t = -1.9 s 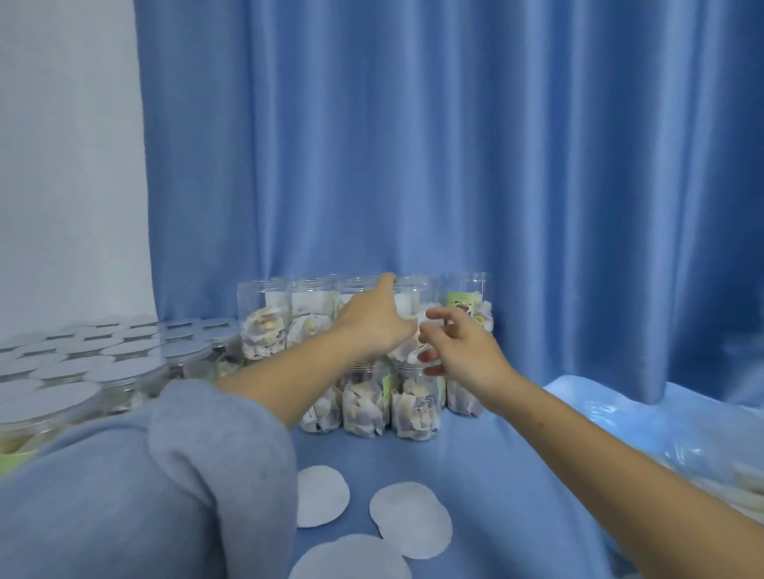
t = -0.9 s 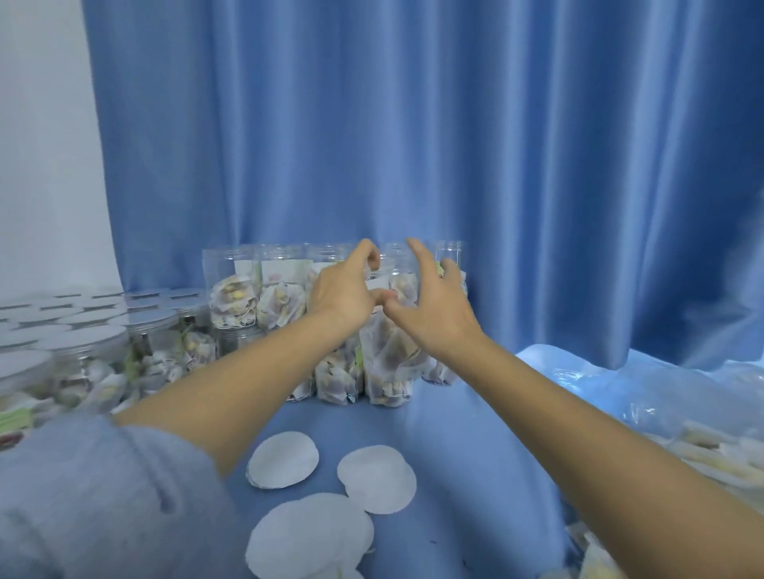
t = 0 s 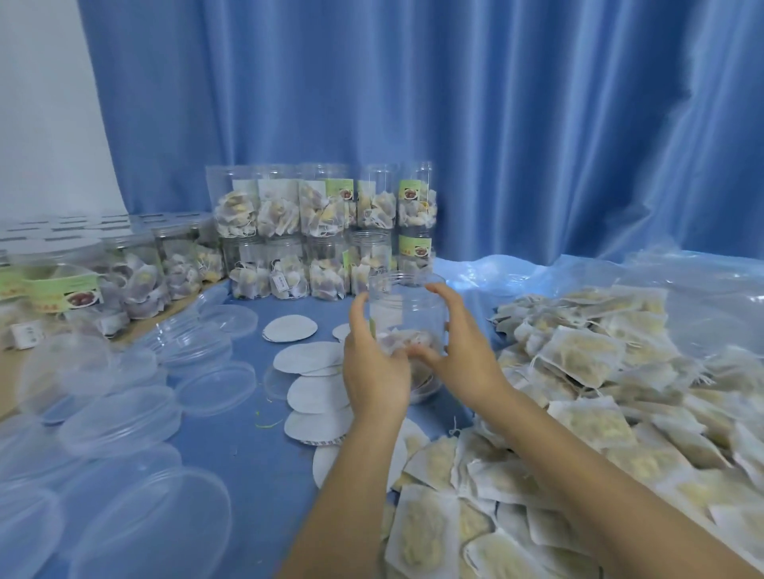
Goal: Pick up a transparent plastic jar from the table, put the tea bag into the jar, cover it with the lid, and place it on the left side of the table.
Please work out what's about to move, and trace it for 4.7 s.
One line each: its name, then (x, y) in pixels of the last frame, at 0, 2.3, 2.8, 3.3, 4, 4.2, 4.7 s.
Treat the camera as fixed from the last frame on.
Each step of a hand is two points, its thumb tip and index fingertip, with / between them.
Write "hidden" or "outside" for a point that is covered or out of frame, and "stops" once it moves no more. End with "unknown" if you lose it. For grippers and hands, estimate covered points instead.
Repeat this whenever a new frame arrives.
clear round plastic lid: (216, 388) (216, 388) (232, 361) (249, 330) (398, 247) (433, 248) (426, 268)
round white seal liner with printed side: (308, 357) (306, 360) (204, 385) (246, 329) (400, 248) (436, 247) (427, 267)
right hand: (402, 344)/(425, 284) (292, 333)/(277, 310) (218, 408)/(205, 400) (278, 306)/(265, 305) (369, 264)/(383, 198) (398, 254)/(422, 203) (400, 268)/(422, 230)

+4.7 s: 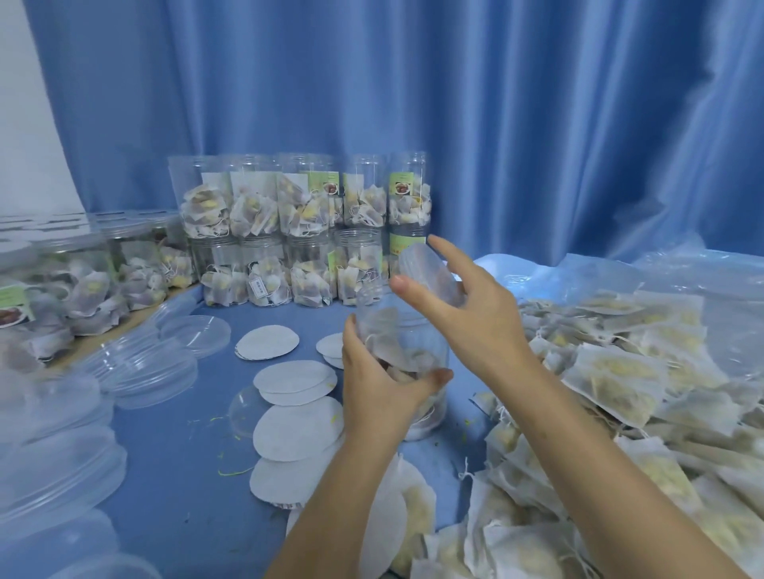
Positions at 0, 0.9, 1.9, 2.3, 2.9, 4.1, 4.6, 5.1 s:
clear plastic jar of tea bags: (406, 356) (409, 352) (428, 362) (412, 357) (396, 301) outside outside outside
clear round plastic lid: (427, 278) (445, 318) (464, 332) (426, 312) (394, 253) outside outside outside
round white seal liner with printed side: (430, 278) (450, 314) (467, 331) (429, 309) (394, 249) outside outside outside
left hand: (459, 372)/(358, 306) (440, 408)/(386, 292) (443, 416)/(410, 296) (431, 404)/(385, 294) (434, 329)/(368, 251) outside outside outside
right hand: (396, 281)/(421, 230) (425, 383)/(377, 271) (398, 301)/(453, 310) (372, 350)/(383, 270) (354, 304)/(426, 196) outside outside outside

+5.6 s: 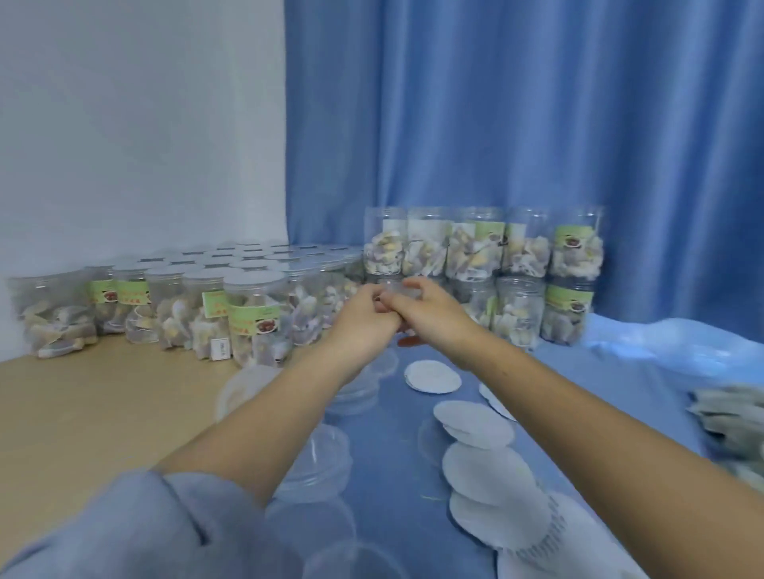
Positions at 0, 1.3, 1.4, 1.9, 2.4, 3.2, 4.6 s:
clear plastic jar of tea bags: (519, 312) (520, 331) (525, 357) (579, 393) (603, 442) (632, 436) (632, 436)
white tea bag: hidden hidden hidden hidden hidden (650, 420) (588, 391)
left hand: (395, 316)/(398, 295) (533, 322)/(527, 316) (547, 327)/(540, 314) (610, 368)/(603, 359) (608, 451)/(561, 374) (551, 486)/(563, 473) (430, 441)/(403, 423)
right hand: (378, 294)/(395, 280) (557, 323)/(563, 294) (556, 338)/(567, 287) (610, 398)/(629, 320) (635, 471)/(676, 443) (683, 404)/(699, 402) (509, 474)/(527, 485)

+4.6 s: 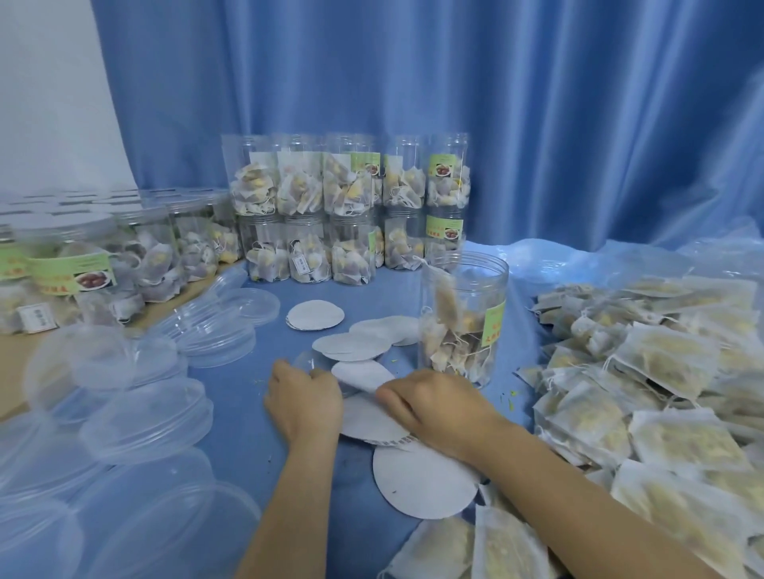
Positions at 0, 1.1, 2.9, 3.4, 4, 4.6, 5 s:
clear plastic jar of tea bags: (462, 319) (462, 319) hidden (462, 329) stops
clear round plastic lid: (315, 367) (319, 332) (411, 282) (465, 265) (467, 267) (458, 274) (467, 274)
round white seal liner with printed side: (364, 376) (384, 267) (412, 284) (465, 262) (467, 263) (458, 270) (467, 270)
white tea bag: (445, 298) hidden hidden (457, 313) (457, 312) (466, 317) (471, 320)
left hand: (306, 372)/(280, 361) (279, 326)/(278, 314) unknown
right hand: (377, 386)/(397, 393) (421, 275)/(413, 271) (395, 316)/(380, 285) (430, 285)/(426, 249) (464, 303)/(438, 266) (424, 280)/(434, 249) (439, 293)/(438, 262)

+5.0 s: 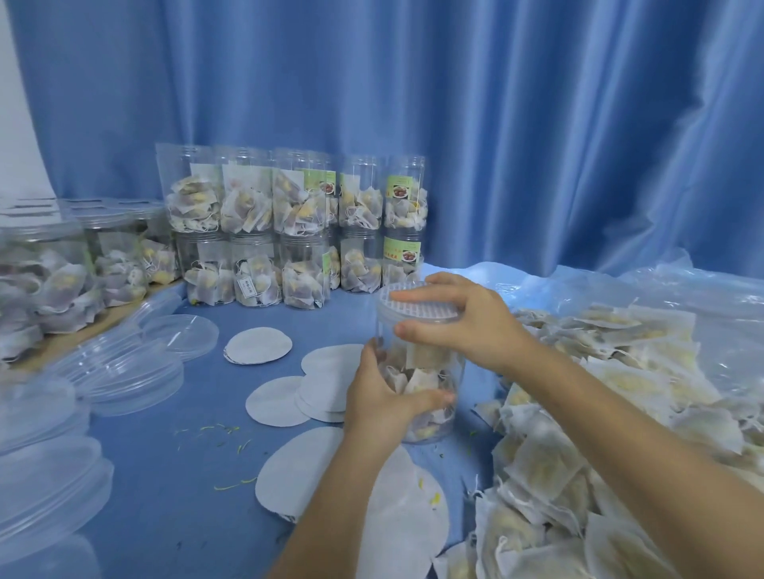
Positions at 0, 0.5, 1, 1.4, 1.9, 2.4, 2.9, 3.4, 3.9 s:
clear plastic jar of tea bags: (420, 368) (419, 342) (315, 265) outside outside outside outside hidden hidden
clear round plastic lid: (421, 304) (422, 281) (323, 194) outside outside outside outside hidden hidden
round white seal liner with printed side: (421, 301) (422, 276) (322, 188) outside outside outside outside hidden hidden
left hand: (457, 398)/(398, 339) (465, 369)/(385, 312) (352, 327)/(280, 244) outside outside outside (135, 273)/(149, 246) (319, 190)/(279, 138) (297, 189)/(297, 173)
right hand: (390, 329)/(389, 295) (391, 312)/(450, 249) (266, 230)/(325, 171) outside outside outside (100, 238)/(121, 232) (344, 178)/(337, 186) (347, 200)/(345, 205)

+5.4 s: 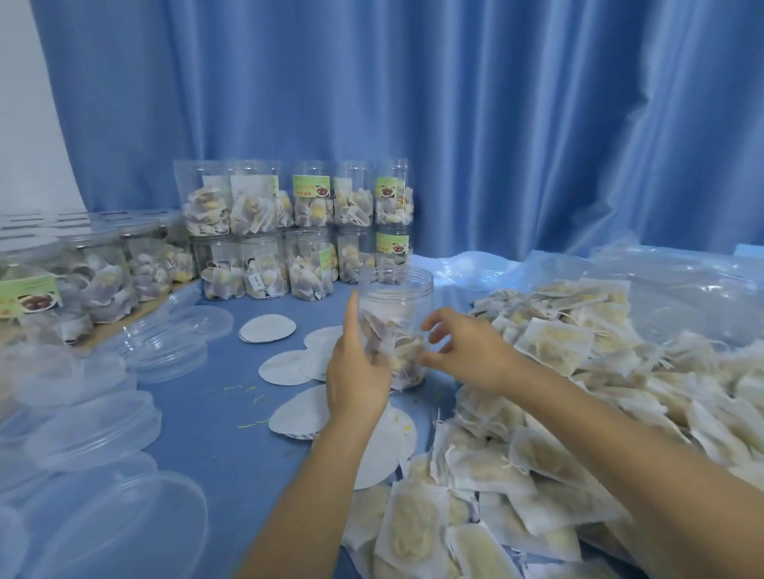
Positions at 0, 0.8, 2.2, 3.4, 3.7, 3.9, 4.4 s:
white tea bag: hidden (404, 244) (387, 315) stops
round white seal liner with printed side: (301, 412) (301, 412) (299, 321) (53, 546) (186, 438) (228, 400) (273, 337)
clear round plastic lid: (123, 531) (123, 531) (123, 531) outside outside stops
left hand: (379, 342)/(354, 284) (310, 362)/(308, 349) (289, 326)/(288, 321) (98, 521)/(59, 463) (195, 430)/(180, 387) (224, 396)/(215, 361) (222, 346)/(227, 349)
right hand: (415, 353)/(414, 324) (435, 236)/(424, 240) (300, 316)/(294, 335) (143, 467)/(153, 486) (224, 412)/(238, 421) (254, 391)/(265, 393) (295, 347)/(292, 349)

